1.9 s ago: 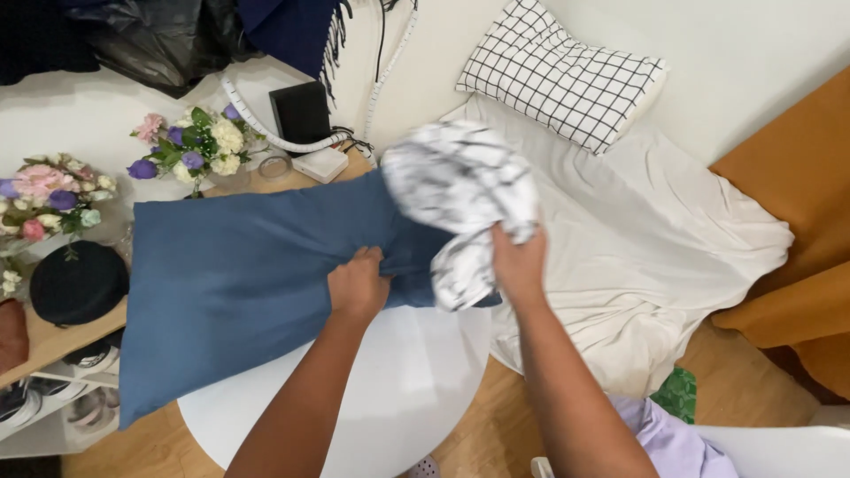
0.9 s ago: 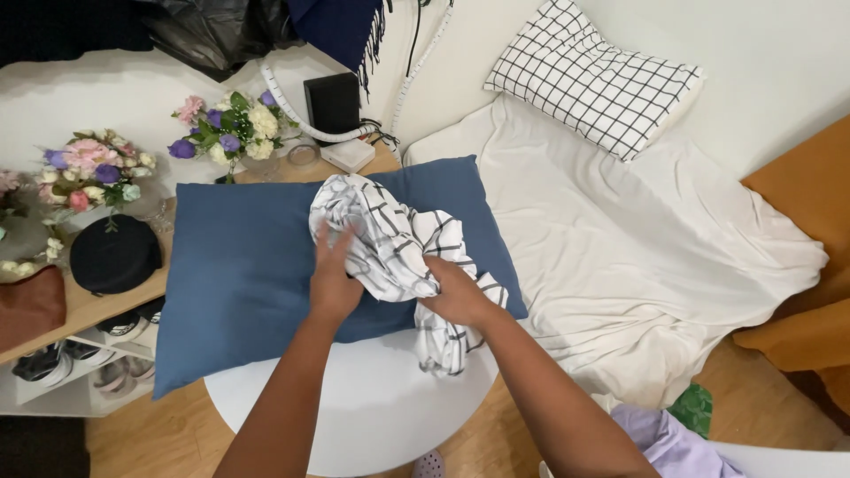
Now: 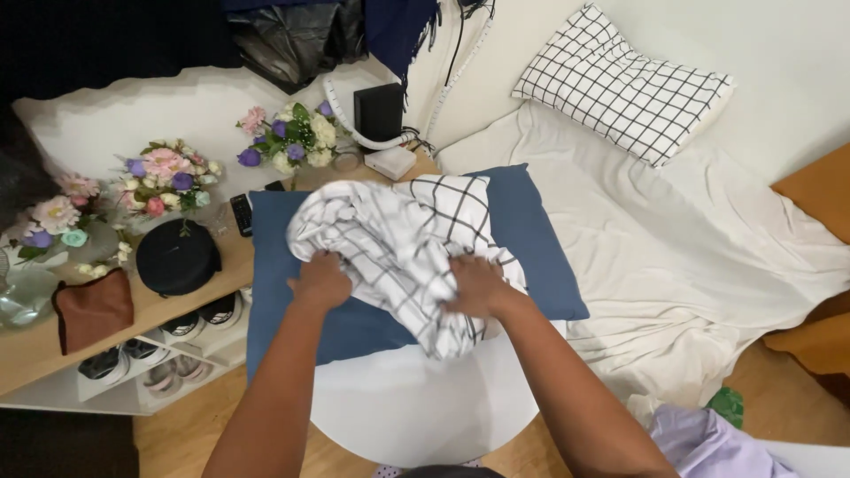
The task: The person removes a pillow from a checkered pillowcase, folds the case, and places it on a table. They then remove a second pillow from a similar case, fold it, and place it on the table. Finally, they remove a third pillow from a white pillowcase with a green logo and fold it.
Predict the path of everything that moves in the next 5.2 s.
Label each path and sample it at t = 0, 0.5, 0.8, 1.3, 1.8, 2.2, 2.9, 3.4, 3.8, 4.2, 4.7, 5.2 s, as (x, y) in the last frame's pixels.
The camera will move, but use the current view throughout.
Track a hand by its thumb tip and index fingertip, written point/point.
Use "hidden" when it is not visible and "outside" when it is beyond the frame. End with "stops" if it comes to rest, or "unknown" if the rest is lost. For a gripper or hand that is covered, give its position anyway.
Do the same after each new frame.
white checkered pillowcase: (405, 252) (398, 250) (409, 257) (422, 247) (439, 206) (443, 209) (445, 145) (411, 224) (390, 223) (401, 219) (411, 217) (428, 204)
left hand: (344, 271)/(332, 255) (410, 264)/(405, 265) (396, 269)/(402, 264) (362, 250)/(365, 252) (394, 233)/(396, 233) (416, 226)/(427, 233) (346, 151)/(337, 142) (392, 221)/(380, 208) (419, 237)/(410, 229) (378, 226)/(372, 206) (378, 193)/(392, 203) (417, 214)/(420, 216)
right hand: (439, 298)/(448, 248) (414, 296)/(418, 268) (474, 268)/(488, 261) (549, 209)/(545, 214) (525, 217)/(534, 197) (509, 227)/(512, 227) (556, 180)/(566, 160) (452, 270)/(457, 255) (468, 261)/(471, 241) (532, 203)/(526, 204) (471, 221)/(469, 218) (551, 154)/(541, 145)

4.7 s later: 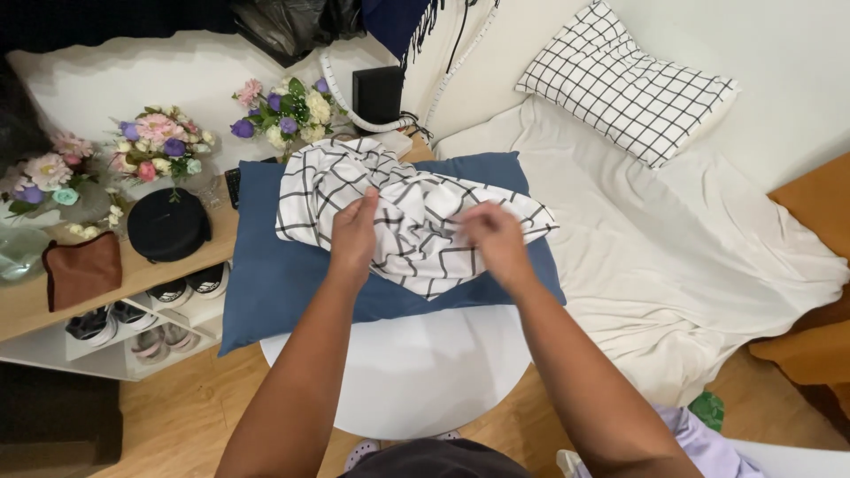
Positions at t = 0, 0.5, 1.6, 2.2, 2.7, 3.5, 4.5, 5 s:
white checkered pillowcase: (405, 216) (422, 205) (436, 238) (422, 237) (442, 200) (438, 88) (377, 220) (401, 238)
left hand: (372, 190)/(387, 200) (411, 214)/(415, 216) (435, 263)/(437, 252) (463, 232)/(460, 223) (366, 203)/(360, 204) (262, 21)/outside (200, 203)/(197, 196) (326, 244)/(311, 193)
right hand: (467, 225)/(465, 221) (555, 163)/(545, 152) (591, 221)/(599, 214) (480, 242)/(480, 232) (564, 166)/(563, 165) (552, 108)/(567, 92) (497, 296)/(511, 290) (491, 255)/(487, 264)

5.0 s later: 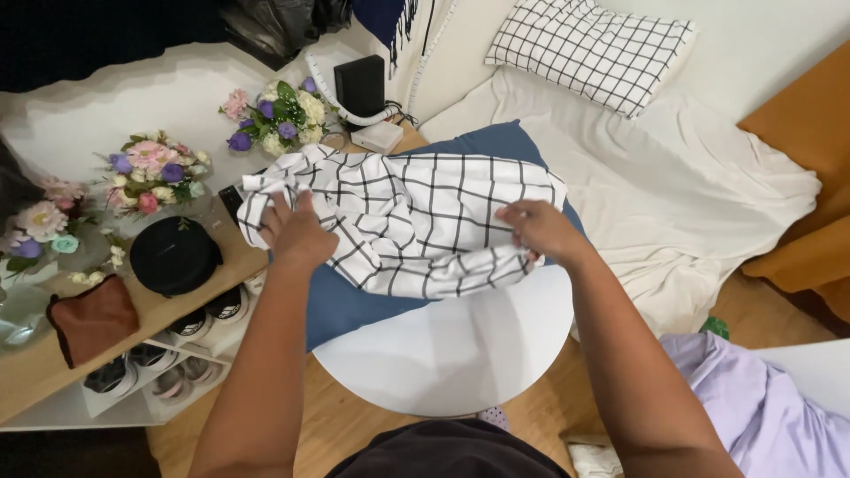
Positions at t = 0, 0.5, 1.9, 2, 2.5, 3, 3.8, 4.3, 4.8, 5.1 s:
white checkered pillowcase: (405, 220) (413, 211) (452, 162) (454, 163) (469, 160) (480, 134) (441, 210) (432, 204) (440, 187) (432, 198)
left hand: (330, 240)/(304, 192) (352, 219)/(338, 184) (493, 237)/(489, 176) (447, 221)/(463, 191) (395, 226)/(387, 221) (344, 107)/(338, 108) (346, 257)/(309, 256) (345, 203)/(334, 194) (334, 149)/(314, 154) (355, 168)/(344, 143)
right hand: (499, 220)/(494, 230) (558, 210)/(556, 189) (649, 90)/(638, 81) (646, 94)/(632, 94) (624, 157)/(623, 144) (661, 128)/(660, 119) (593, 236)/(584, 232) (561, 172)/(572, 170) (555, 112)/(567, 115) (539, 134)/(572, 122)

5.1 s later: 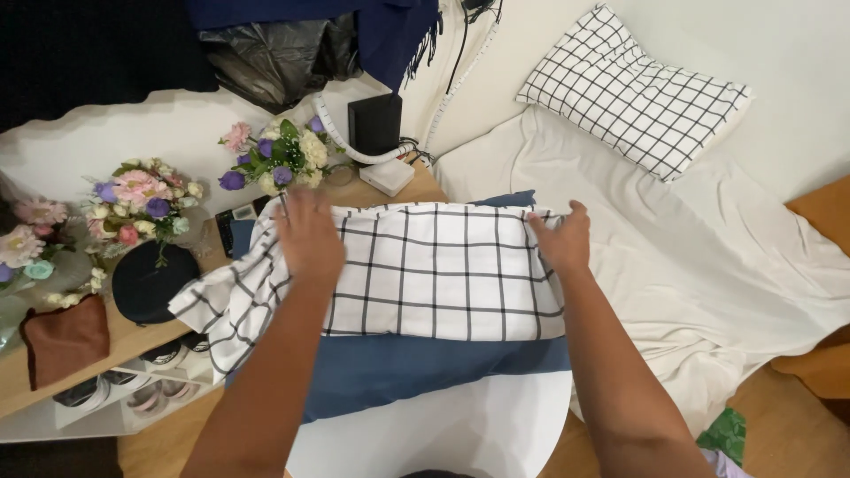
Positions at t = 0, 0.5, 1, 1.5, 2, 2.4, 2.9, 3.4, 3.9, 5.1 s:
white checkered pillowcase: (405, 272) (391, 272) (432, 282) (414, 284) (421, 271) (414, 269) (408, 269) (410, 269) (424, 267) (378, 258)
left hand: (325, 232)/(317, 204) (411, 274)/(386, 240) (412, 302)/(392, 263) (340, 271)/(323, 249) (292, 275)/(288, 255) (338, 296)/(338, 281) (344, 287)/(373, 257) (246, 304)/(250, 292) (296, 217)/(301, 198) (310, 294)/(326, 257)
right hand: (532, 215)/(572, 204) (539, 269)/(544, 275) (627, 256)/(627, 256) (482, 271)/(493, 245) (367, 293)/(376, 256) (404, 264)/(411, 235) (375, 283)/(374, 271) (385, 282)/(385, 272) (392, 248)/(397, 254) (400, 230)/(391, 212)

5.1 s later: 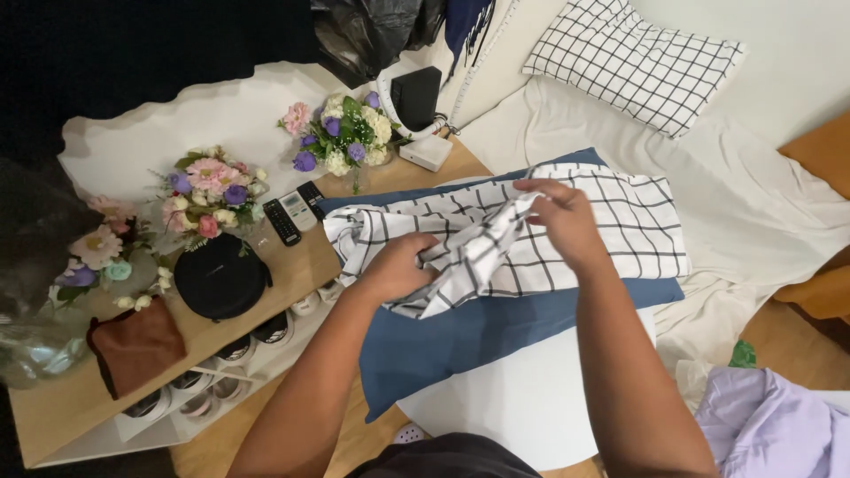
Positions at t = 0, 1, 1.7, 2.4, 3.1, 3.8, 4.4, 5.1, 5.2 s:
white checkered pillowcase: (505, 235) (501, 240) (507, 233) (505, 243) (508, 239) (508, 240) (506, 245) (490, 251) (503, 248)
left hand: (433, 280)/(440, 242) (390, 256)/(383, 254) (394, 242)/(384, 249) (402, 245)/(380, 253) (385, 235)/(355, 239) (354, 310)/(359, 284) (374, 257)/(373, 253) (367, 202)/(376, 191) (420, 212)/(415, 182)
right hand: (533, 204)/(515, 189) (506, 174)/(496, 187) (501, 228)/(498, 226) (483, 282)/(488, 244) (477, 285)/(485, 245) (463, 282)/(489, 238) (449, 288)/(462, 245) (438, 266)/(434, 244) (475, 232)/(462, 219)

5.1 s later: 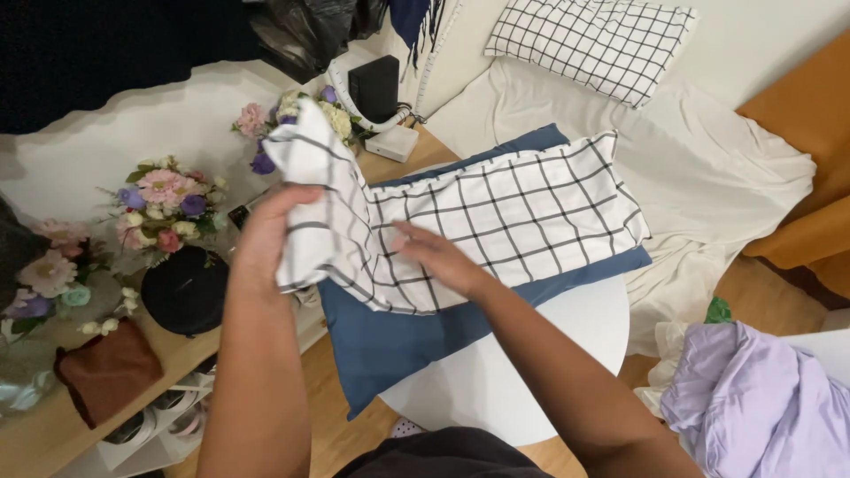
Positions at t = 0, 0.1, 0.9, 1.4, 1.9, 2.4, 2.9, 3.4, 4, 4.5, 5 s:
white checkered pillowcase: (445, 228) (457, 223) (504, 207) (517, 219) (516, 217) (533, 196) (530, 207) (524, 213) (528, 217) (534, 213) (582, 196)
left hand: (309, 189)/(322, 178) (366, 195)/(361, 165) (530, 219)/(524, 187) (542, 210)/(516, 180) (536, 201)/(508, 175) (522, 183)/(494, 158) (518, 192)/(489, 169) (452, 196)/(418, 186) (572, 180)/(543, 153) (562, 180)/(539, 157) (611, 182)/(582, 152)
right hand: (393, 249)/(391, 227) (425, 210)/(416, 199) (589, 174)/(590, 164) (564, 194)/(574, 167) (564, 193)/(564, 188) (607, 153)/(607, 120) (555, 198)/(560, 162) (604, 178)/(612, 169) (606, 194)/(593, 197) (625, 192)/(596, 194) (684, 171)/(653, 136)

